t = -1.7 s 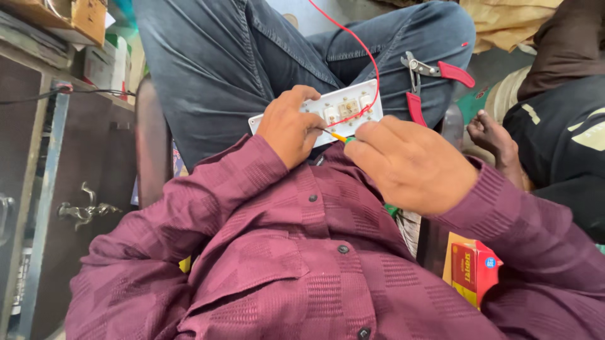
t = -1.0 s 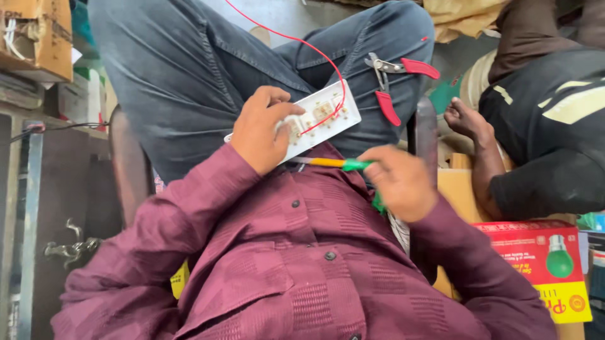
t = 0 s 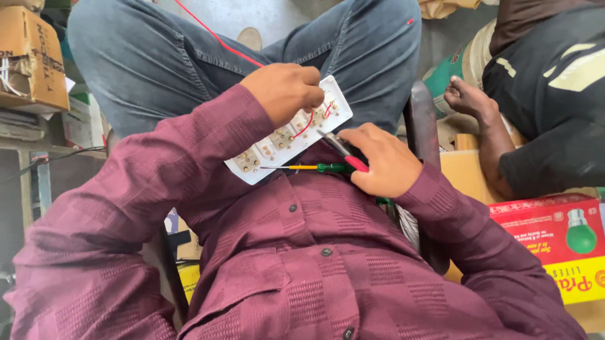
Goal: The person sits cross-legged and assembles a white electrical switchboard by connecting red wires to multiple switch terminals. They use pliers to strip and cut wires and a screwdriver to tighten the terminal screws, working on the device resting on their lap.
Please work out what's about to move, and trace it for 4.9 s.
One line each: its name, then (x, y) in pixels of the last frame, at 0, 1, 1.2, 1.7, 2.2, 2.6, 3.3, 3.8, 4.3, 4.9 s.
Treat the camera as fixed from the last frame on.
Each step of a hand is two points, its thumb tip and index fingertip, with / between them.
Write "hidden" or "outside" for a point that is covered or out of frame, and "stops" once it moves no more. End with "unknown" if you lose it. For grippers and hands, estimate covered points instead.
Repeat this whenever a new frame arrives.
long red wire: (227, 47) (238, 6) (233, 4) (230, 17) (248, 50) (253, 55) (252, 56) (250, 52) (249, 39) (259, 4)
red-handled wire stripper pliers: (344, 151) (335, 119) (330, 116) (312, 130) (327, 140) (325, 140) (319, 134) (315, 142) (356, 103) (370, 95)
left hand: (309, 104)/(309, 105) (305, 102)/(313, 97) (300, 103)/(306, 99) (303, 114)/(290, 104) (294, 127)/(292, 119) (297, 126)/(294, 121) (295, 121)/(291, 117) (289, 123)/(288, 119) (270, 104)/(278, 100) (303, 115)/(309, 97)
right hand: (357, 171)/(344, 136) (336, 144)/(332, 93) (329, 138)/(329, 91) (305, 150)/(300, 113) (332, 164)/(325, 121) (330, 160)/(321, 119) (321, 156)/(321, 125) (320, 150)/(327, 120) (339, 119)/(361, 76) (300, 118)/(297, 110)

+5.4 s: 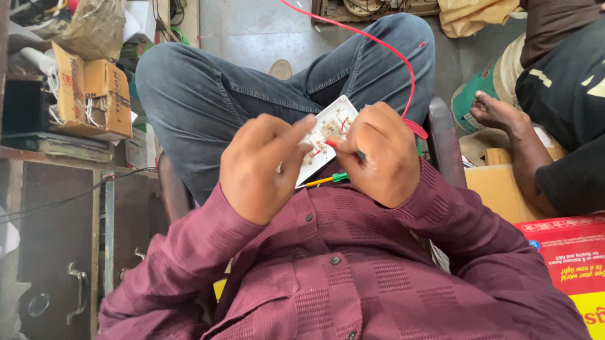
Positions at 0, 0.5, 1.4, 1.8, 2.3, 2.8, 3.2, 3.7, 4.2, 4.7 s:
long red wire: (392, 50) (356, 53) (371, 91) (350, 96) (344, 105) stops
left hand: (302, 154)/(313, 133) (312, 156)/(316, 143) (279, 182)/(283, 170) (285, 188)/(288, 181) (282, 192)/(278, 180) (280, 193)/(277, 187) (284, 194)/(275, 186) (287, 196)/(273, 188) (281, 194)/(277, 186) (279, 194)/(278, 185)
right hand: (333, 143)/(350, 148) (334, 148)/(349, 157) (324, 166)/(323, 161) (320, 175)/(315, 171) (314, 179)/(307, 177) (309, 175)/(303, 173) (306, 173)/(300, 171) (305, 176)/(299, 173) (303, 179)/(304, 176) (302, 181)/(305, 178)

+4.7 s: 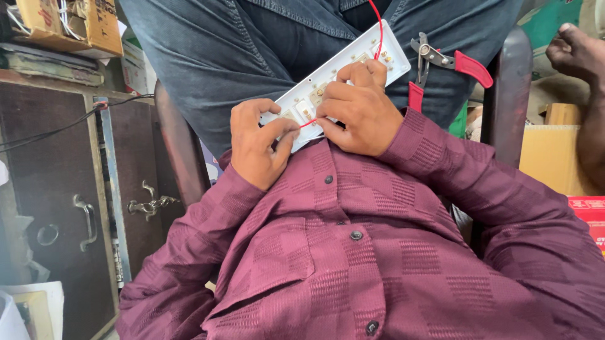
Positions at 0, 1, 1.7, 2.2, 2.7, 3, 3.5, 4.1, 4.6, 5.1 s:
white electrical switchboard: (336, 88) (326, 80) (327, 81) (325, 80) (327, 79) (327, 76) (326, 80) (325, 68) (344, 69) (339, 80)
long red wire: (381, 33) (372, 0) outside outside outside outside outside outside outside (352, 5)
green and yellow screwdriver: (343, 133) (360, 124) (285, 127) (263, 142) (289, 136) (290, 136) (370, 136) (365, 130) stops
red-handled wire stripper pliers: (432, 65) (432, 65) (432, 65) (432, 65) (432, 65) (432, 65) (432, 65) (435, 69) (465, 66) (375, 122)
left hand: (293, 135)/(294, 126) (306, 110)/(305, 100) (312, 108)/(312, 98) (317, 106)/(317, 93) (310, 104)/(316, 93) (307, 106)/(314, 94) (319, 130)/(308, 99) (341, 94)/(324, 77) (355, 83)/(350, 71) (358, 68)/(363, 61)
right hand: (320, 123)/(324, 119) (408, 120)/(408, 103) (383, 121)/(365, 109) (376, 136)/(361, 117) (355, 135)/(361, 127) (346, 145)/(355, 138) (394, 141)/(399, 122) (417, 115)/(451, 39) (444, 116)/(470, 41) (399, 143)/(377, 99)

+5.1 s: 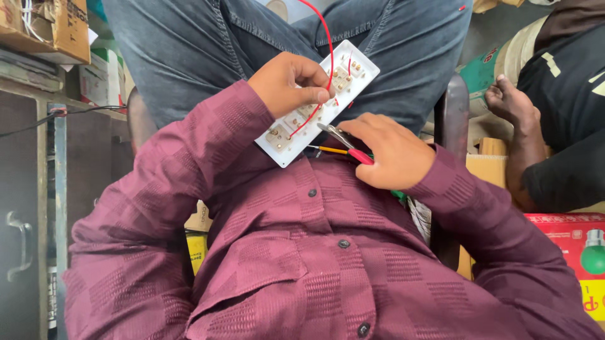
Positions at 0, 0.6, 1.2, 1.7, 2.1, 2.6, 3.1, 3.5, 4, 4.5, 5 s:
white electrical switchboard: (318, 104) (318, 104) (318, 104) (318, 104) (318, 104) (318, 104) (309, 103) (316, 116) (317, 106) stops
long red wire: (330, 43) (325, 41) (225, 38) (249, 11) (254, 9) (260, 10) (271, 24) (256, 34) (273, 33) stops
red-handled wire stripper pliers: (347, 144) (335, 137) (355, 132) (352, 140) (357, 138) (354, 135) (361, 97) (376, 120) (352, 143) (350, 136) (362, 116)
left hand: (326, 99)/(330, 93) (329, 102)/(331, 98) (258, 102)/(252, 98) (282, 126)/(287, 113) (302, 129)/(309, 116) (316, 137)/(305, 125) (300, 146)/(286, 116) (279, 134)/(280, 122) (304, 131)/(308, 121) (304, 125)/(308, 118) (315, 123)/(288, 120)
right hand: (363, 167)/(343, 127) (351, 159)/(338, 125) (357, 157)/(338, 108) (353, 164)/(336, 115) (346, 158)/(330, 106) (344, 144)/(336, 103) (354, 120)/(353, 78) (370, 141)/(370, 96) (340, 164)/(326, 114) (339, 151)/(330, 111) (336, 153)/(334, 103)

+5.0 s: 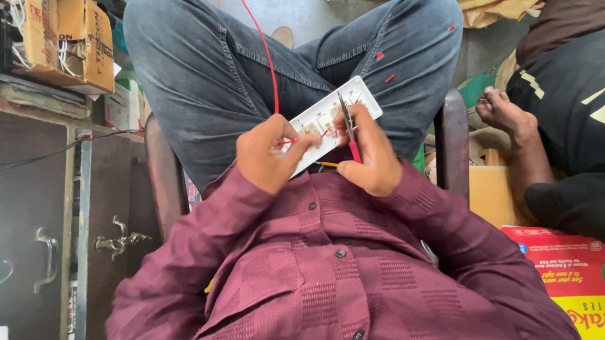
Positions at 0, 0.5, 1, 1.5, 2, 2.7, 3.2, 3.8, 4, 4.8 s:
long red wire: (270, 61) (259, 78) (262, 83) (261, 81) (263, 77) (260, 68) (261, 77) stops
red-handled wire stripper pliers: (351, 132) (336, 161) (319, 160) (318, 162) (316, 158) (312, 155) (316, 155) (313, 155) (313, 155) (333, 128)
left hand: (319, 140)/(294, 138) (297, 156)/(296, 149) (293, 159)/(286, 151) (290, 158)/(286, 152) (288, 155)/(285, 146) (287, 146)/(280, 142) (286, 145)/(283, 142) (284, 149)/(280, 143) (283, 147)/(280, 143) (285, 150)/(283, 149)
right hand: (341, 169)/(337, 121) (347, 180)/(331, 141) (335, 176)/(313, 142) (331, 172)/(317, 146) (325, 176)/(321, 142) (317, 173)/(315, 139) (324, 173)/(310, 136) (319, 169)/(313, 141) (319, 173)/(315, 144) (327, 154)/(331, 113)

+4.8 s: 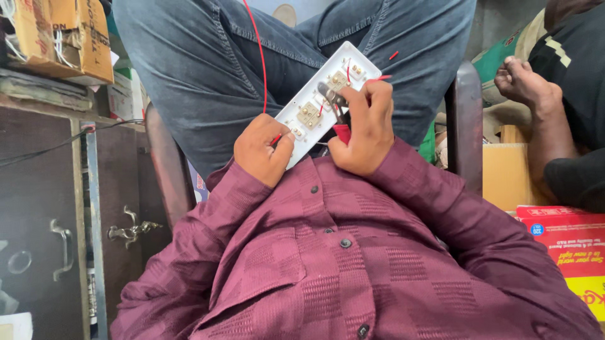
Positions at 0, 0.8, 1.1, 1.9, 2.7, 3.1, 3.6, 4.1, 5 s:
white electrical switchboard: (318, 104) (295, 70) (294, 71) (299, 90) (330, 130) (334, 130) (342, 138) (348, 135) (354, 135)
long red wire: (262, 57) (268, 19) outside (247, 27) (241, 53) (240, 43) (233, 46) (239, 41) (233, 42)
red-handled wire stripper pliers: (338, 110) (353, 138) (362, 162) stops
left hand: (290, 135)/(288, 133) (269, 74)/(267, 65) (281, 100)/(273, 84) (250, 127)/(233, 104) (340, 138)/(344, 129) (341, 128)/(344, 118) (335, 116)/(331, 119) (337, 120)/(343, 111) (324, 125)/(337, 118)
right hand: (335, 137)/(337, 94) (337, 146)/(340, 114) (331, 117)/(325, 80) (338, 93)/(317, 80) (362, 116)/(354, 111) (350, 129)/(346, 123) (347, 126)/(357, 122) (346, 124)/(353, 116) (347, 131)/(348, 125)

